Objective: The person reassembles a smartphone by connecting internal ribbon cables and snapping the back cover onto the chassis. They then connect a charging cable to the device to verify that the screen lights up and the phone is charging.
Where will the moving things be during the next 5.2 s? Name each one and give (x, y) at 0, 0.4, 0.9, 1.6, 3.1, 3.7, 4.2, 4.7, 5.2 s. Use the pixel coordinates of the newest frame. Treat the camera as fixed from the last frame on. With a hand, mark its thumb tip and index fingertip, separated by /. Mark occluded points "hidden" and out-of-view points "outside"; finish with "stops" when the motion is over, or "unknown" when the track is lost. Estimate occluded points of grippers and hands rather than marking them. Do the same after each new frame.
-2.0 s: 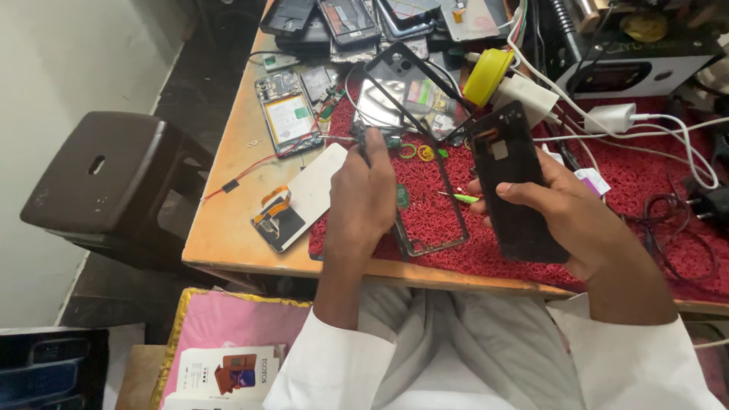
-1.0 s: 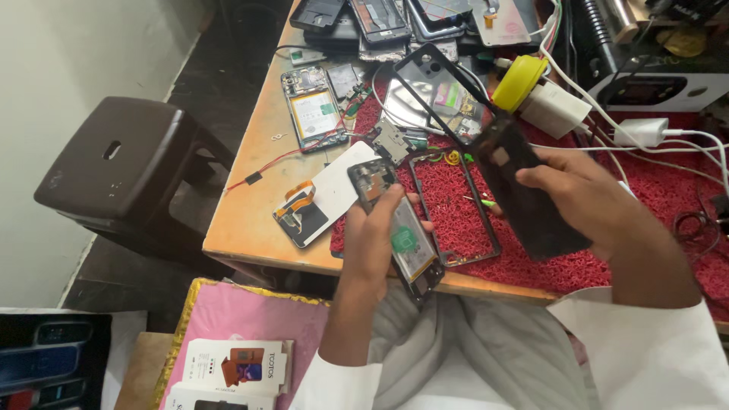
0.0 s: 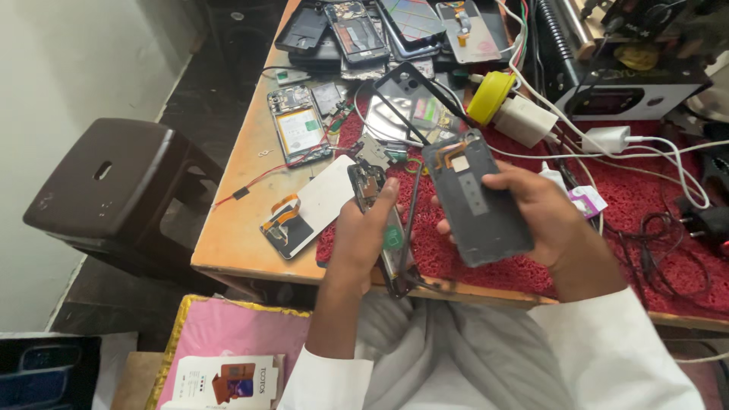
smartphone chassis with battery: (388, 231) (391, 233) (394, 236) (394, 230) (414, 231) (420, 241) (429, 237) (438, 236) (439, 232)
black phone back cover: (477, 198) (491, 187) (443, 222) (485, 210) (458, 216) (459, 242) (463, 244) (469, 248) (469, 246)
thin black phone rim frame: (412, 222) (443, 228) (443, 228) (462, 221) hidden hidden hidden hidden hidden
left hand: (392, 185)/(395, 200) (404, 196)/(402, 194) (397, 195)/(405, 191) (401, 195)/(403, 195) (430, 209)/(427, 195) (428, 216)/(435, 210) (431, 210)/(439, 213) (432, 206)/(435, 212) (436, 201)/(437, 212)
right hand: (490, 176)/(450, 167) (482, 187)/(471, 168) (419, 241)/(457, 193) (491, 221)/(476, 186) (478, 203)/(478, 187) (438, 204)/(443, 205) (440, 201)/(439, 205) (439, 193)/(440, 203) (438, 188)/(438, 200)

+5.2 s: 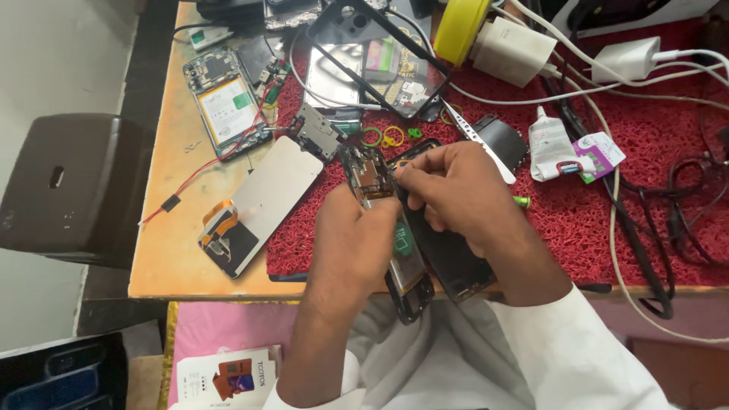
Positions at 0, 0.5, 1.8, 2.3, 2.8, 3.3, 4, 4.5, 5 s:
smartphone chassis with battery: (401, 237) (399, 237) (410, 238) (410, 240) (398, 235) (395, 231) (401, 230) (375, 195) (376, 195)
black phone back cover: (447, 241) (447, 246) (450, 250) (454, 263) (456, 256) (447, 241) (445, 238) (447, 245) (447, 245)
right hand: (400, 172)/(403, 185) (400, 176)/(402, 186) (409, 185)/(399, 183) (405, 183)/(398, 179) (400, 185)/(392, 190) (393, 175)/(392, 186) stops

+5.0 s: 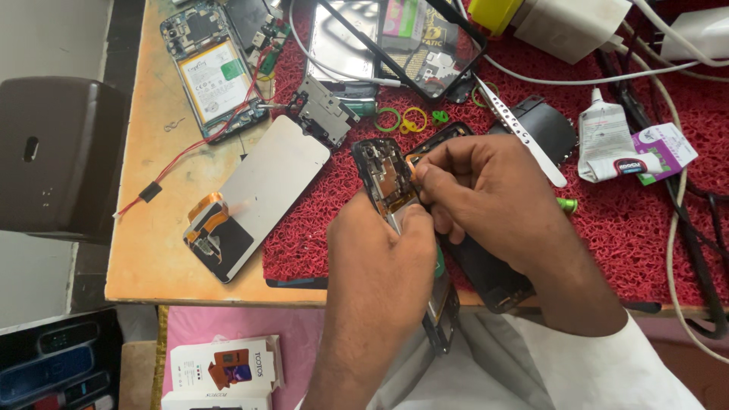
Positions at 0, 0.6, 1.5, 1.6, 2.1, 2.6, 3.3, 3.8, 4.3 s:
black phone back cover: (481, 264) (485, 270) (484, 267) (483, 267) (482, 264) (482, 264) (481, 261) (482, 270) (451, 141)
left hand: (419, 208)/(437, 217) (418, 210)/(428, 219) (419, 206)/(433, 217) (418, 208)/(431, 219) (418, 205)/(433, 213) (417, 208)/(433, 210) (418, 208)/(433, 216) (418, 209)/(428, 220) (420, 205)/(422, 209)
right hand: (421, 170)/(413, 183) (420, 178)/(411, 185) (423, 169)/(418, 184) (423, 170)/(418, 183) (423, 168)/(418, 180) (423, 168)/(420, 181) (422, 169)/(419, 184) (428, 184)/(415, 183) (430, 191)/(418, 180)

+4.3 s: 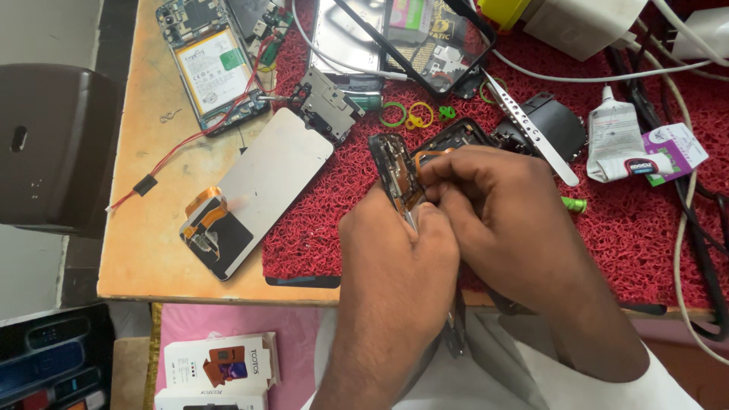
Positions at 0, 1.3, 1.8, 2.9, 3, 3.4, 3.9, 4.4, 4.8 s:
smartphone chassis with battery: (408, 200) (401, 201) (399, 203) (394, 196) (397, 197) (436, 248) (412, 258) (421, 296) (384, 290)
black phone back cover: (461, 139) (487, 259) (484, 259) (459, 143) (463, 142) (493, 217) (487, 229) (466, 253) (445, 280)
left hand: (431, 204)/(431, 208) (424, 205)/(440, 216) (422, 209)/(438, 216) (418, 204)/(424, 215) (420, 202)/(436, 207) (421, 209)/(425, 236) (419, 210)/(429, 203) (367, 221)/(448, 233) (289, 238)/(382, 204)
right hand: (439, 190)/(426, 179) (429, 177)/(422, 184) (427, 178)/(419, 183) (439, 198)/(409, 192) (444, 211)/(413, 193) (537, 257)/(563, 207) (543, 254)/(533, 213) (514, 289)/(495, 252) (456, 346)/(487, 241)

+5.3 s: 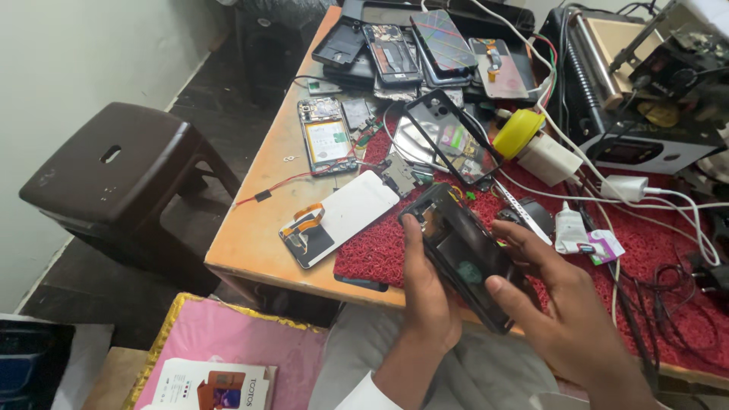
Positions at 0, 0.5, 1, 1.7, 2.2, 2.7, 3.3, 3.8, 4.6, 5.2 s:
smartphone chassis with battery: (452, 257) (451, 257) (449, 258) (446, 251) (445, 255) (449, 252) (449, 253) (444, 251) (443, 253) (470, 269)
black phone back cover: (476, 253) (467, 254) (458, 257) (452, 251) (449, 256) (461, 259) (453, 255) (443, 250) (443, 253) (469, 271)
left hand: (402, 219)/(461, 215) (399, 217)/(451, 213) (392, 225)/(448, 218) (364, 228)/(424, 197) (365, 227)/(436, 196) (367, 230)/(423, 195) (366, 234)/(423, 195) (430, 233)/(401, 184) (428, 237)/(418, 215) (437, 279)/(437, 253)
right hand: (492, 285)/(496, 230) (505, 269)/(496, 231) (460, 303)/(473, 231) (470, 321)/(508, 247) (476, 321)/(500, 265) (495, 322)/(515, 262) (485, 311)/(504, 258) (472, 318)/(489, 261) (485, 317)/(479, 303) (519, 288)/(520, 259)

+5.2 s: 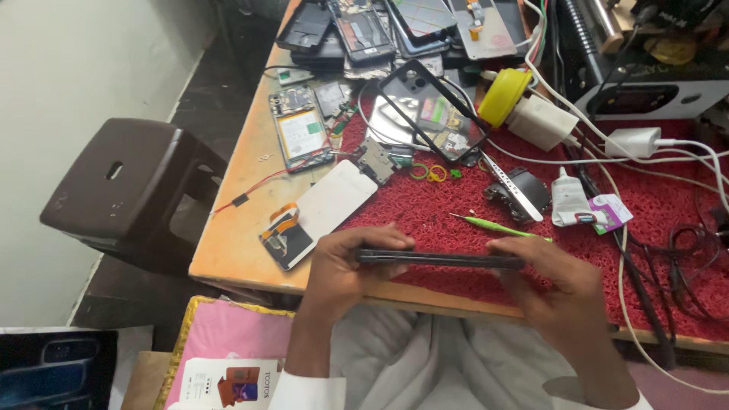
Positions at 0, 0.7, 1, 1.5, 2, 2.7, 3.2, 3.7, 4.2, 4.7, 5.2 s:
smartphone chassis with battery: (440, 259) (430, 255) (429, 255) (426, 257) (417, 260) (433, 254) (428, 255) (427, 255) (408, 257) (392, 245) (451, 279)
black phone back cover: (440, 261) (430, 257) (429, 256) (426, 259) (417, 262) (433, 256) (428, 256) (427, 256) (408, 259) (392, 246) (451, 280)
left hand: (405, 273)/(401, 246) (401, 264)/(403, 242) (400, 262)/(402, 241) (406, 269)/(407, 245) (404, 272)/(405, 251) (376, 259)/(386, 238) (370, 256)/(382, 242) (374, 256)/(385, 243) (380, 262)/(388, 247) (372, 245)/(385, 236) (404, 288)/(404, 251)
right hand: (498, 272)/(495, 241) (498, 274)/(488, 246) (494, 273)/(487, 243) (486, 279)/(476, 247) (453, 278)/(451, 250) (508, 271)/(496, 245) (499, 268)/(491, 248) (466, 267)/(463, 248) (429, 272)/(429, 252) (404, 258)/(409, 239) (447, 252)/(444, 263)

